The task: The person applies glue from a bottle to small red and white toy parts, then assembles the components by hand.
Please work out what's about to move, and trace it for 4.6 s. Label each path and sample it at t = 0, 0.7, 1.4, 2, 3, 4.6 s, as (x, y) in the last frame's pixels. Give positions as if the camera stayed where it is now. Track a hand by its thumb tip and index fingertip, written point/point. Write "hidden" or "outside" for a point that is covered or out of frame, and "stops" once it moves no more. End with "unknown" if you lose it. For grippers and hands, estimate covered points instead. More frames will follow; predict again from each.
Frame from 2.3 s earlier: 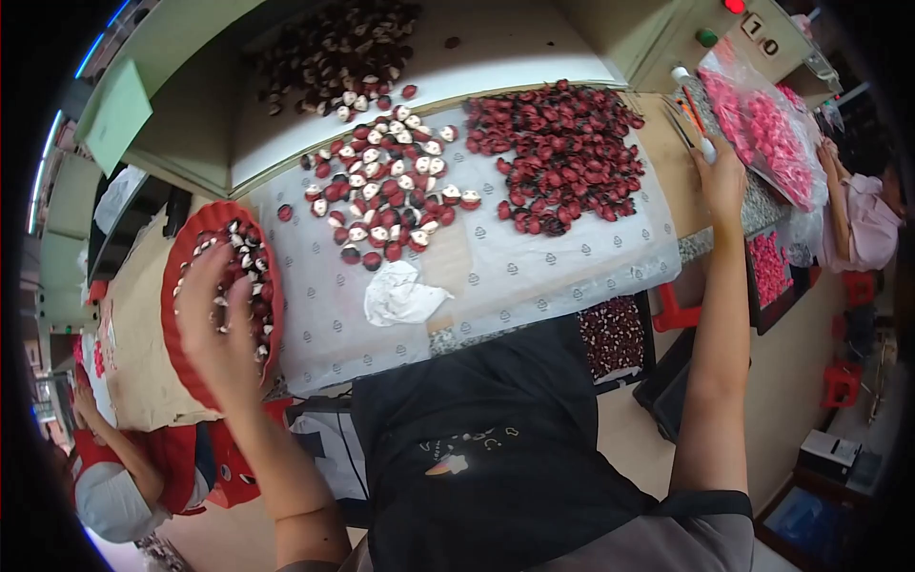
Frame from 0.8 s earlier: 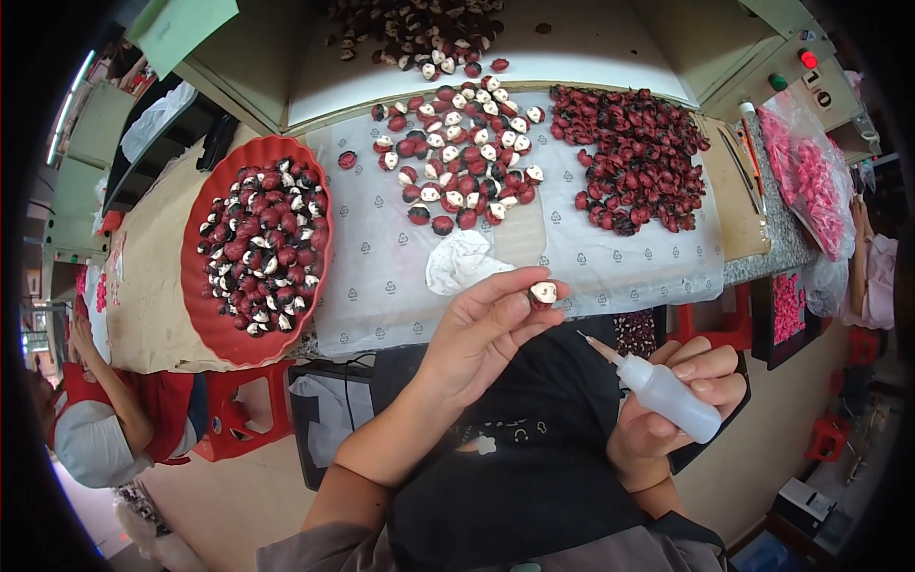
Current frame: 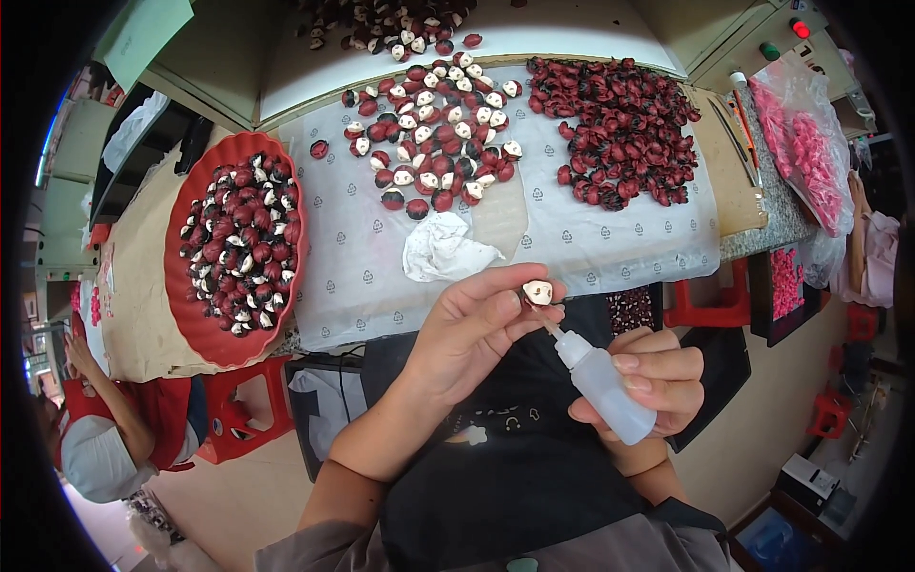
translucent glue bottle: (606, 389) (604, 391) (616, 248) (529, 315) (599, 313) (580, 344)
red and white toy head: (536, 295) (522, 287) (412, 230) (491, 183) (549, 256) (534, 292)
small dark red toy part: hidden hidden hidden hidden (554, 262) (551, 293)
left hand: (505, 300)/(540, 268) (492, 289)/(528, 262) (378, 248)/(405, 209) (459, 198)/(488, 164) (527, 269)/(545, 239) (537, 306)/(537, 268)
right hand: (558, 416)/(628, 386) (555, 416)/(626, 386) (601, 257)/(615, 225) (492, 316)/(485, 289) (550, 275)/(573, 250) (543, 309)/(561, 278)

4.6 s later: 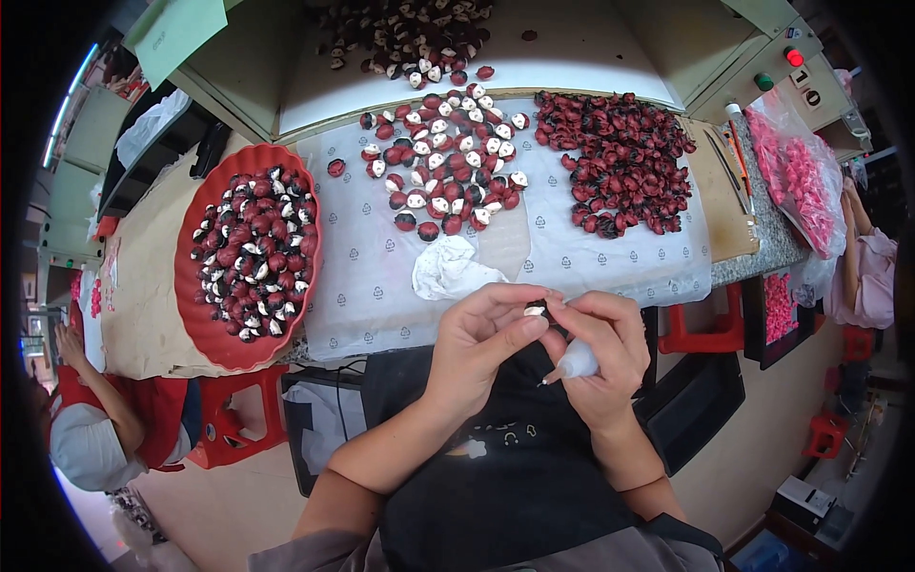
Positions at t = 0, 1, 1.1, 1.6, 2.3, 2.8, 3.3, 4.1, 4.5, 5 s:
translucent glue bottle: (578, 360) (567, 298) (589, 307) (671, 344) (615, 409) (607, 408) (612, 405) (662, 274) (613, 269) (542, 344)
red and white toy head: hidden hidden (541, 315) (537, 294) (545, 308) (546, 313) (538, 307) (461, 263) (474, 240) (517, 236)
small dark red toy part: hidden hidden hidden hidden hidden hidden hidden hidden (577, 246) (564, 261)
left hand: (538, 325)/(539, 290) (495, 312)/(508, 282) (525, 320)/(537, 290) (513, 304)/(539, 272) (517, 310)/(554, 286) (517, 314)/(554, 292) (509, 307)/(550, 288) (431, 267)/(464, 241) (447, 249)/(475, 225) (496, 243)/(519, 221)
right hand: (544, 328)/(562, 299) (519, 310)/(525, 272) (544, 321)/(562, 278) (652, 354)/(677, 320) (564, 431)/(631, 406) (557, 431)/(624, 408) (562, 428)/(630, 403) (644, 273)/(663, 253) (584, 270)/(587, 244) (499, 331)/(502, 312)

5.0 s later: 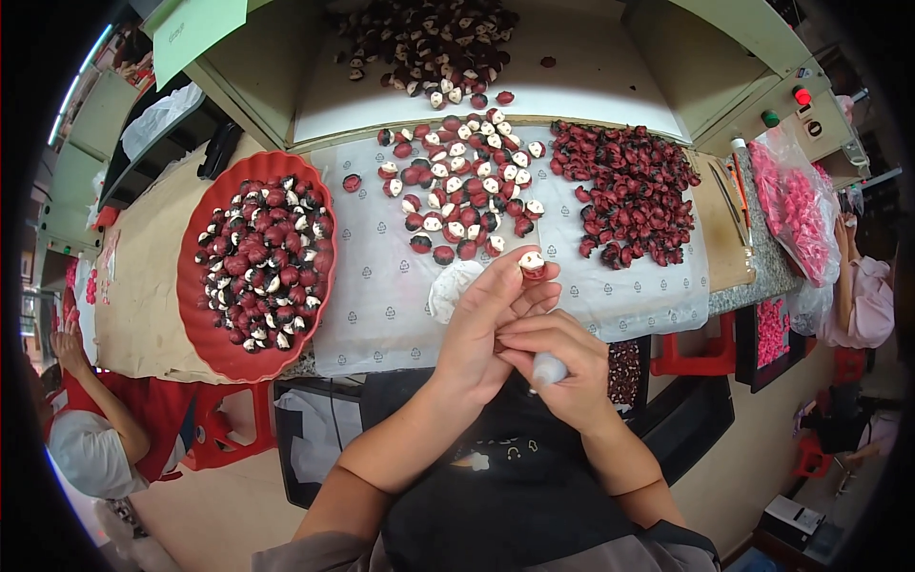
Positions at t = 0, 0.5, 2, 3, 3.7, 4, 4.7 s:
translucent glue bottle: (549, 369) (603, 359) (604, 368) (636, 345) (639, 338) stops
red and white toy head: (530, 265) (556, 299) (387, 316) hidden hidden hidden hidden
small dark red toy part: (573, 290) (558, 309) hidden hidden hidden hidden hidden
pile of assembled toy heads: (429, 46) (429, 46) (429, 46) (440, 71) (418, 77) (447, 81) (458, 87)
left hand: (511, 271)/(531, 249) (532, 298)/(560, 287) (408, 328)/(401, 298) (453, 24)/(441, 13) (512, 53)/(488, 24) (521, 21)/(514, 13) (476, 11)/(471, 2)
right hand: (507, 355)/(512, 338) (558, 323)/(575, 303) (562, 347)/(583, 322) (613, 313)/(620, 307) (614, 309)/(623, 302) stops

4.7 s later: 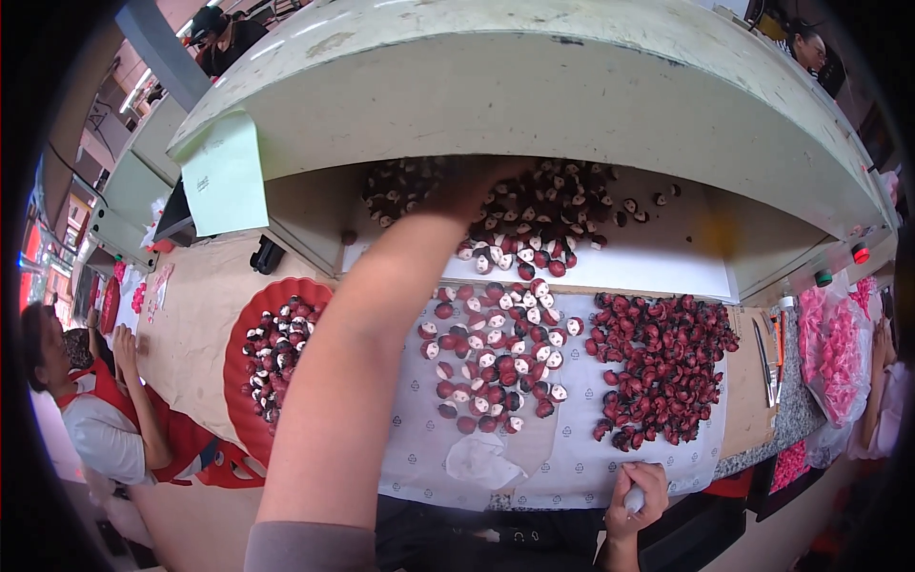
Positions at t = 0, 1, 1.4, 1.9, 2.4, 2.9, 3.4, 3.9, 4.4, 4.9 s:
translucent glue bottle: (633, 498) (634, 498) (630, 496) (586, 454) (585, 438) (598, 418) (579, 457) (627, 471) (636, 477) (630, 482)
pile of assembled toy heads: (515, 207) (514, 197) (516, 180) (524, 149) (497, 134) (530, 178) (539, 182) (539, 182) (504, 182) (512, 184)
left hand: (536, 130)/(532, 115) (489, 203)/(474, 166) (537, 249)/(524, 193) (563, 219)/(557, 223) (450, 169)/(438, 171) (340, 308)/(353, 239) (425, 306)/(461, 249) (410, 286)/(439, 221) (414, 231)/(414, 198) (497, 194)/(466, 146)
right hand: (622, 471)/(629, 468) (626, 468)/(632, 466) (622, 466)/(627, 465) (584, 448)/(599, 446) (582, 438)/(597, 437) (592, 422)/(607, 421) (571, 453)/(592, 446) (616, 464)/(631, 449) (624, 451)/(631, 448) (623, 455)/(628, 453)

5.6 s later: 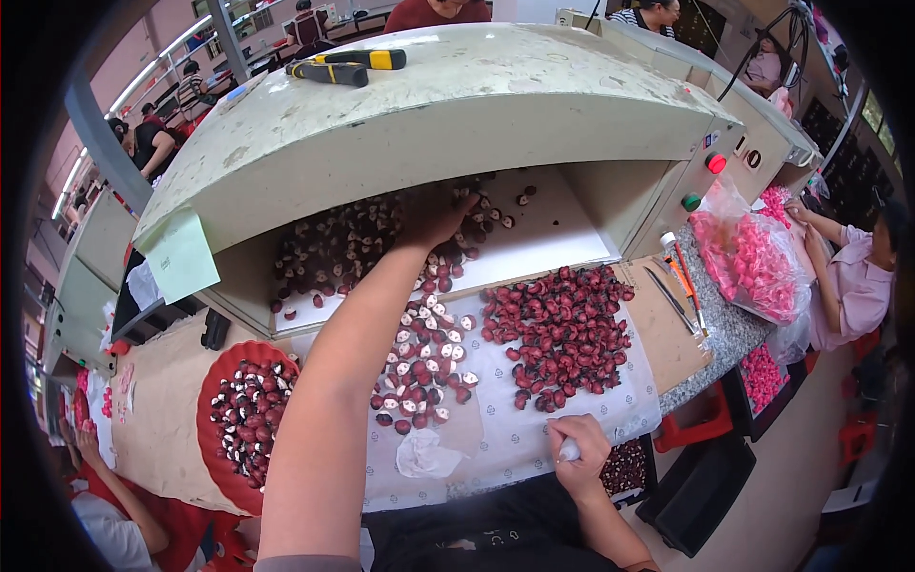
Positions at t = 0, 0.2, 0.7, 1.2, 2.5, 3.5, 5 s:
pile of assembled toy heads: (383, 236) (380, 239) (393, 250) (423, 238) (404, 240) (411, 243) (416, 244)
left hand: (475, 201)/(449, 168) (495, 220)/(484, 187) (472, 157)/(461, 148) (426, 197)/(418, 182) (423, 247)/(406, 215) (359, 241)/(350, 215) (363, 197)/(355, 183)

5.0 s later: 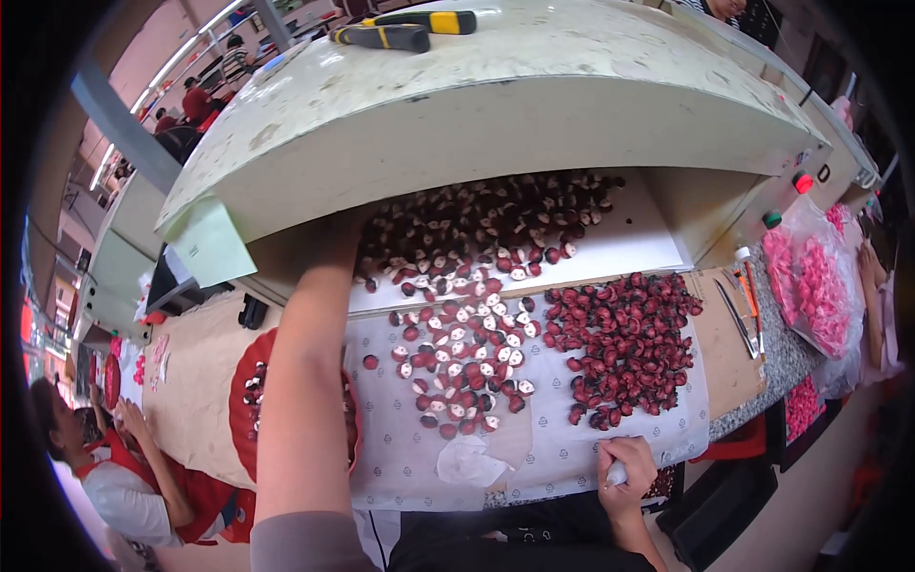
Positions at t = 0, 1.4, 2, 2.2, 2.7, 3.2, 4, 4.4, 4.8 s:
translucent glue bottle: (616, 473) (652, 454) (582, 431) (579, 426) (580, 426) (580, 430) stops
pile of assembled toy heads: (479, 226) (537, 215) stops
left hand: (422, 170)/(413, 155) (436, 450)/(441, 415) (482, 437)/(486, 398) (470, 428)/(471, 390) (460, 423)/(467, 390) (462, 397)/(472, 364) (457, 372)/(470, 343) (460, 374)/(463, 350) (432, 423)/(426, 384)
right hand: (604, 447)/(610, 444) (627, 439)/(631, 430) (572, 429)/(589, 422) stops

